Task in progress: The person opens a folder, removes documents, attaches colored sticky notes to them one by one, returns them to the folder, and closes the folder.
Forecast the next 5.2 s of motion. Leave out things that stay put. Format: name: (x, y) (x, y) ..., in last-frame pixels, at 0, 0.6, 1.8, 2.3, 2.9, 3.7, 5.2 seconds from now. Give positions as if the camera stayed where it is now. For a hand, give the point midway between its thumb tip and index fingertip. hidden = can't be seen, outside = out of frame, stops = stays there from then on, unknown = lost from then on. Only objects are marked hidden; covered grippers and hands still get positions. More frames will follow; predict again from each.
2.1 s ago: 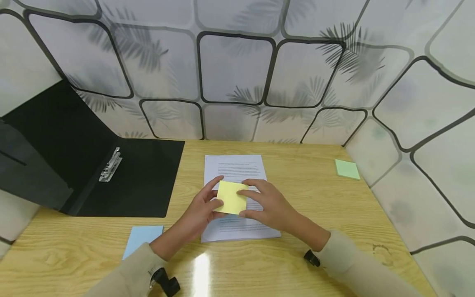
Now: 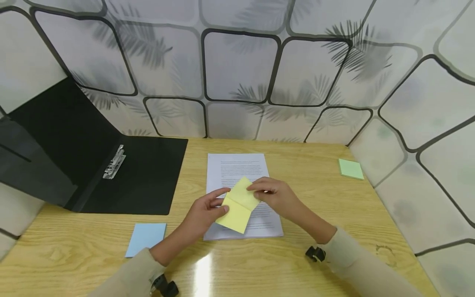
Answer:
yellow sticky note pad: (234, 216) (222, 215) (98, 236) stops
single yellow sticky note: (244, 193) (264, 171) (269, 180) (267, 180) (250, 192) (250, 194) (252, 185)
left hand: (229, 198) (214, 199) (90, 221) (118, 202) (232, 188) (241, 180) (242, 178)
right hand: (250, 192) (270, 173) (275, 179) (272, 179) (256, 193) (257, 180) (255, 178)

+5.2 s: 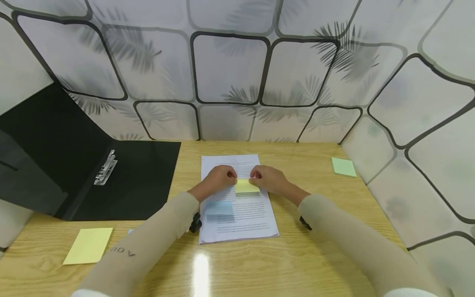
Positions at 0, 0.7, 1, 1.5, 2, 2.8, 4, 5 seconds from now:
top printed page of the document: (236, 196) (236, 196) (236, 196) (236, 196) (236, 196) (236, 196) (235, 194) (207, 172)
left hand: (237, 180) (236, 179) (235, 180) (243, 189) (255, 214) (254, 222) (247, 208) (188, 180)
right hand: (249, 179) (251, 178) (255, 178) (256, 173) (256, 172) (256, 171) (261, 178) (262, 176)

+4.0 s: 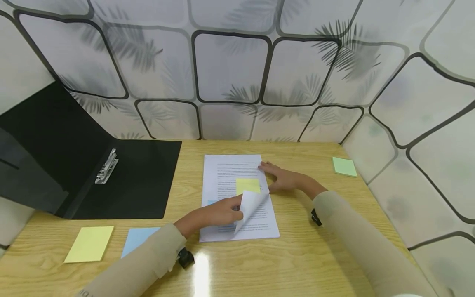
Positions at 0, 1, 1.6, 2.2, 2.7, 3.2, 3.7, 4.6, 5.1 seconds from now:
top printed page of the document: (235, 192) (208, 171) (183, 165) (159, 167) (152, 173) stops
left hand: (248, 207) (189, 179) (145, 163) (113, 172) (106, 180) unknown

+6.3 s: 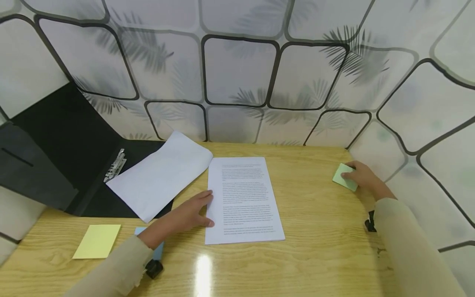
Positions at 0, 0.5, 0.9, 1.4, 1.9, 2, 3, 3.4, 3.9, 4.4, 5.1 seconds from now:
green sticky note pad: (346, 177) (315, 173) (268, 191) (252, 214) (240, 206) (242, 206) (248, 213) (246, 223) (246, 225) (221, 232) (65, 235)
single green sticky note: hidden hidden hidden hidden hidden hidden hidden (248, 206) (252, 202) (271, 184) (269, 190)
right hand: (342, 168) (315, 163) (272, 179) (249, 198) (245, 209) (244, 210) (250, 205) (252, 206) (258, 202) (277, 183) (276, 189)

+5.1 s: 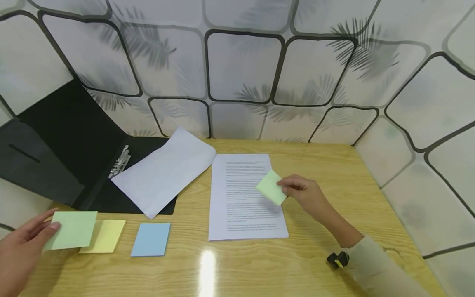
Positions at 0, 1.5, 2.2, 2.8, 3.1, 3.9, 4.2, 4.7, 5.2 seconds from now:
green sticky note pad: (72, 230) (63, 238) stops
single green sticky note: (272, 188) (256, 196) (245, 203) (252, 198) (252, 197) (248, 193) stops
left hand: (60, 210) (216, 202) (240, 196) (244, 187) (242, 186) (241, 183) (241, 185) (244, 184) (238, 185)
right hand: (280, 187) (263, 196) (256, 210) (257, 194) (256, 188) (253, 186) (254, 185) (250, 184) (259, 184)

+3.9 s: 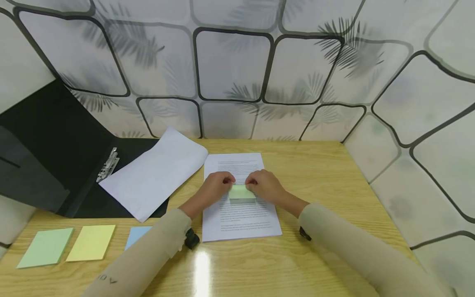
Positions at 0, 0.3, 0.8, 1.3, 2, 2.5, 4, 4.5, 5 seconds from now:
top printed page of the document: (154, 173) (154, 173) (154, 173) (154, 173) (154, 173) (157, 172) (156, 174) (159, 175) (178, 171)
left hand: (233, 183) (234, 184) (237, 183) (231, 184) (189, 160) (122, 167) (110, 183) (119, 165) (159, 156)
right hand: (246, 186) (246, 184) (243, 184) (252, 183) (262, 175) (263, 176) unknown

